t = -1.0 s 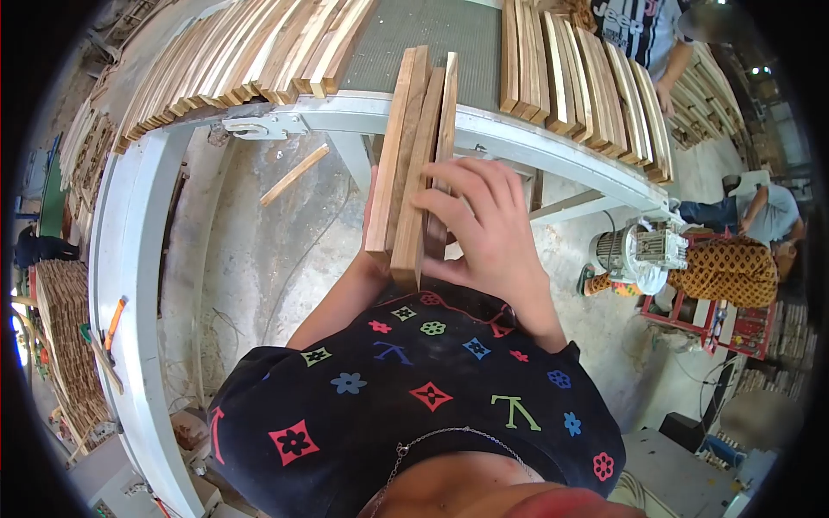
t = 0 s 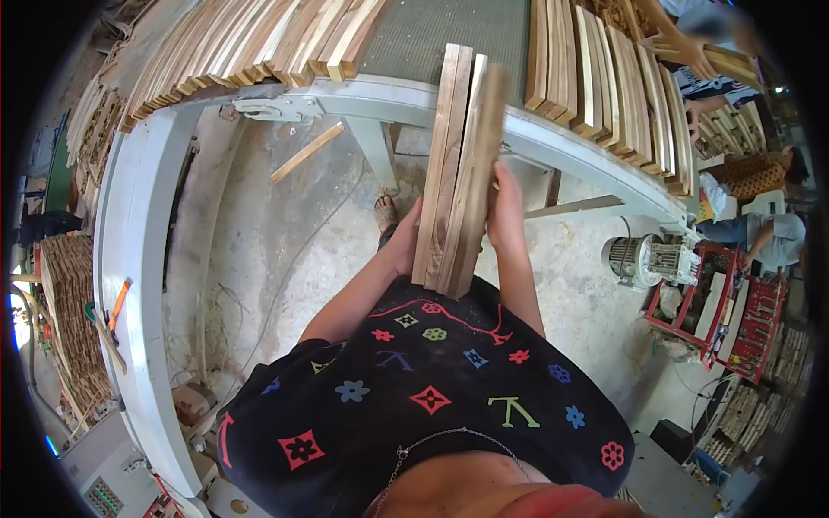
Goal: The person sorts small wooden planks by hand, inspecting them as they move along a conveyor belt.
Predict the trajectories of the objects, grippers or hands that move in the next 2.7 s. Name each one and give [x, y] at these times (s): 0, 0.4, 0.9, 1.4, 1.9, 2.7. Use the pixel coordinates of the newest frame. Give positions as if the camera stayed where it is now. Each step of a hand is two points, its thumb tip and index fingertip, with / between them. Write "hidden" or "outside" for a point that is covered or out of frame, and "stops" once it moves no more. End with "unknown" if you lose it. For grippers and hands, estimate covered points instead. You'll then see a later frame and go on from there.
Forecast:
bundle of wooden planks: [456, 171] [449, 166] [440, 161] [453, 151] [443, 155] [444, 144]
single wooden plank: hidden hidden hidden [490, 132] [471, 154] [486, 145]
left hand: [420, 194]/[468, 214] [417, 191]/[463, 204] [398, 183]/[460, 200] [429, 182]/[469, 196] [416, 173]/[456, 187] [419, 154]/[457, 164]
right hand: [502, 159]/[486, 155] [461, 147]/[454, 146] [394, 206]/[366, 167] [479, 86]/[491, 97] [473, 125]/[472, 116] [497, 150]/[484, 134]

